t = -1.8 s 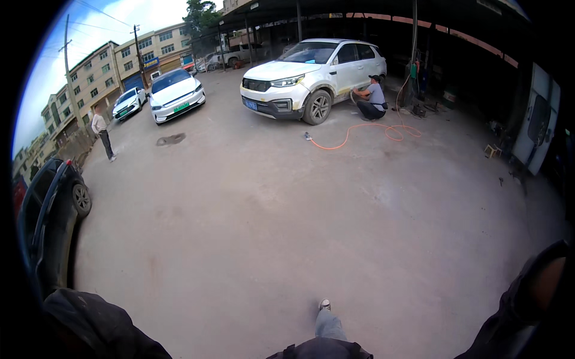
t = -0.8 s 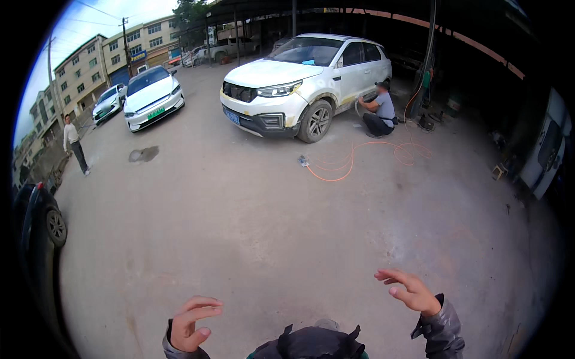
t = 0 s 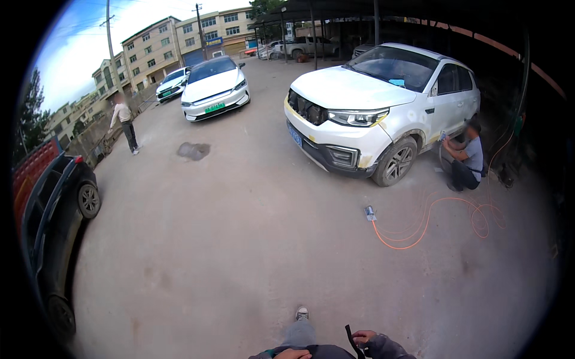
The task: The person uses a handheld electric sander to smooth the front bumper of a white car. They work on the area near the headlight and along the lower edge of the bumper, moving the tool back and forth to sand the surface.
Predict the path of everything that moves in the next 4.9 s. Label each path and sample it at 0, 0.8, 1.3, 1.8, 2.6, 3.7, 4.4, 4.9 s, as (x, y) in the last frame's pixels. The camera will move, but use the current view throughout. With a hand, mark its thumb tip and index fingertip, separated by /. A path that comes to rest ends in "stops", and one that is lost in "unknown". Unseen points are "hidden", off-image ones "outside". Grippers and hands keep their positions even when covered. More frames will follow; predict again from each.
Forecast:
blue and grey handheld sander with orange hose: (370, 213) (370, 213) (370, 213) (370, 213) (367, 210) (376, 166) (367, 164) (363, 164)
left hand: (308, 357)/(304, 358) (344, 232)/(343, 236) (332, 206)/(331, 210) (326, 212)/(326, 213) (339, 212)/(338, 212) (353, 187)/(354, 186) (362, 178)/(362, 170) (360, 180)/(361, 174)
right hand: (350, 340)/(348, 339) (348, 251)/(346, 254) (356, 223)/(356, 226) (358, 224)/(363, 224) (368, 205)/(370, 207) (374, 166)/(381, 166) (363, 164)/(372, 164) (358, 165)/(367, 163)

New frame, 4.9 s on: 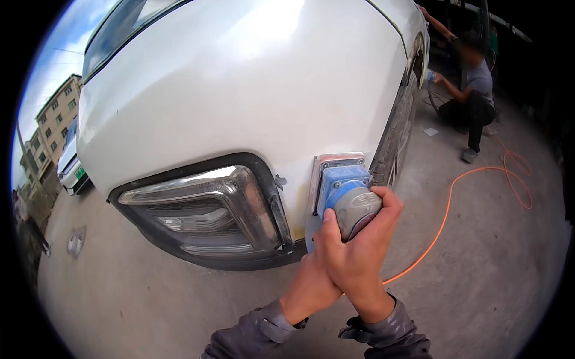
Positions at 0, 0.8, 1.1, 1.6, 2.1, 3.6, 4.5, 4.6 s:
blue and grey handheld sander with orange hose: (345, 197) (355, 193) (331, 207) (335, 206) (335, 209) (322, 219) (369, 208) (367, 211)
left hand: (354, 273)/(352, 241) (360, 270)/(360, 245) (350, 281)/(349, 255) (354, 278)/(353, 252) (354, 281)/(352, 255) (341, 271)/(323, 236) (368, 265)/(354, 235) (367, 265)/(353, 237)
right hand: (328, 215)/(375, 188) (333, 212)/(380, 185) (318, 230)/(355, 199) (324, 231)/(357, 200) (323, 232)/(358, 201) (313, 249)/(347, 207) (352, 232)/(382, 199) (349, 235)/(377, 203)

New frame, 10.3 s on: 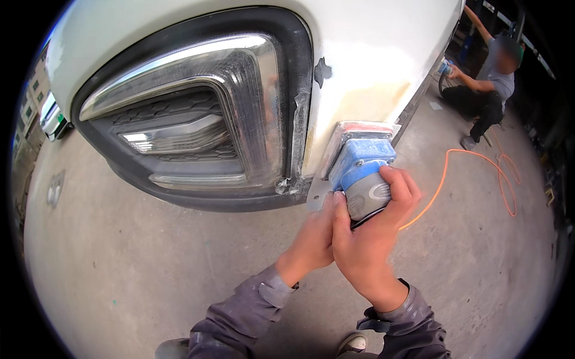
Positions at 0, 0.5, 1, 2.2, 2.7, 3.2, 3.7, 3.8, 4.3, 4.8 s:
blue and grey handheld sander with orange hose: (363, 171) (362, 176) (374, 169) (376, 136) (381, 135) (399, 130) (402, 130) (398, 128) (378, 144) (401, 131)
left hand: (351, 228)/(344, 192) (353, 232)/(347, 197) (361, 230)/(352, 189) (385, 217)/(363, 171) (383, 216)/(357, 163) (390, 213)/(380, 164) (393, 210)/(382, 165) (391, 210)/(381, 165) (383, 222)/(363, 173) (392, 206)/(381, 167)
right hand: (344, 199)/(386, 167) (342, 202)/(383, 171) (355, 194)/(396, 164) (370, 168)/(416, 127) (380, 162)/(422, 126) (394, 149)/(434, 121) (396, 149)/(436, 119) (393, 147)/(433, 118) (373, 169)/(415, 133) (395, 149)/(434, 121)

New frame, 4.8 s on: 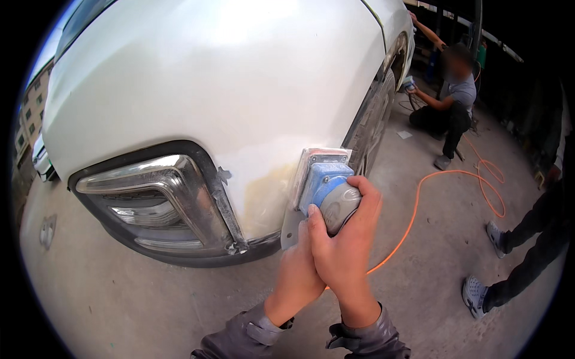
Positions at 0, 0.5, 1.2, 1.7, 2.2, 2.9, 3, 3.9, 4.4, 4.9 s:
blue and grey handheld sander with orange hose: (329, 191) (323, 193) (312, 201) (310, 208) (316, 201) (292, 228) (305, 211) (287, 202) (278, 230) (288, 224)
left hand: (335, 255)/(319, 223) (328, 261)/(309, 221) (347, 266)/(332, 238) (345, 266)/(336, 240) (343, 263)/(334, 238) (318, 278)/(284, 246) (323, 272)/(293, 237) (328, 266)/(313, 235) (309, 285)/(295, 259) (319, 278)/(304, 251)
right hand: (316, 212)/(352, 180) (307, 214)/(345, 179) (306, 230)/(326, 188) (309, 234)/(329, 193) (308, 228)/(331, 188) (279, 253)/(303, 222) (286, 238)/(314, 205) (278, 230)/(308, 192) (267, 260)/(292, 231) (277, 251)/(304, 221)

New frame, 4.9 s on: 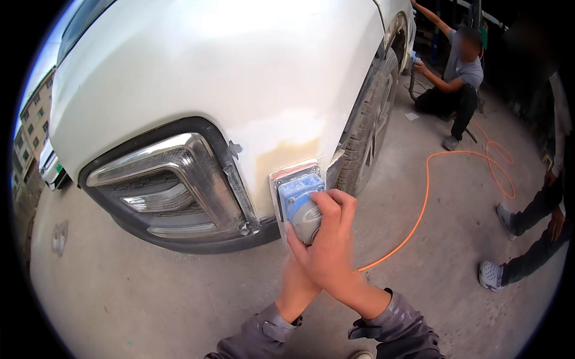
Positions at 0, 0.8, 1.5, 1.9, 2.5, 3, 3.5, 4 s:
blue and grey handheld sander with orange hose: (301, 201) (310, 201) (323, 174) (307, 218) (301, 233) (302, 228) (303, 230) (331, 177)
left hand: (334, 257)/(319, 230) (341, 254)/(326, 228) (349, 240)/(332, 215) (336, 266)/(313, 237) (328, 273)/(305, 245) (330, 272)/(303, 243) (329, 269)/(302, 240) (340, 233)/(323, 217)
right hand: (291, 228)/(317, 196) (302, 224)/(327, 188) (312, 199)/(339, 161) (296, 239)/(319, 209) (289, 256)/(306, 229) (290, 251)/(308, 224) (292, 248)/(309, 220) (313, 196)/(344, 164)

